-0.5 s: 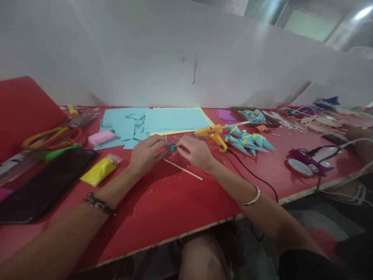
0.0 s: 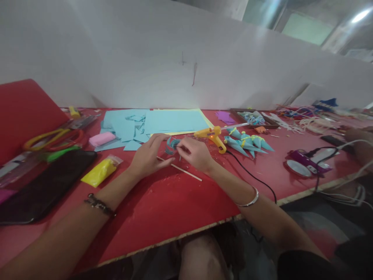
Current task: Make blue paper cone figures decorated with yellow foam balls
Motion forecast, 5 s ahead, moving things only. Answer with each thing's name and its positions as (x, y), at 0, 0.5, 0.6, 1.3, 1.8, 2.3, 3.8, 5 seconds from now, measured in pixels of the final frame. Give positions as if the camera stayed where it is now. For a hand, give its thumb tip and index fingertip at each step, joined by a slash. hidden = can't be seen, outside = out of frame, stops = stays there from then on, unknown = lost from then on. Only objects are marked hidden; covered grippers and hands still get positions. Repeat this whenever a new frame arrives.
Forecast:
small blue paper cone: (173, 144) (168, 149) (168, 148) (169, 149) (168, 150) (169, 149) (172, 147) (171, 146)
left hand: (172, 155)/(171, 138) (174, 162)/(172, 136) (175, 163)/(172, 137) (176, 160)/(176, 139) (171, 156)/(174, 142) (173, 157)/(171, 140) (171, 150)/(167, 149) (169, 150)/(169, 150)
right hand: (178, 148)/(179, 152) (174, 150)/(174, 153) (174, 150)/(174, 154) (174, 151)/(175, 153) (173, 153)/(173, 154) (177, 150)/(175, 149) stops

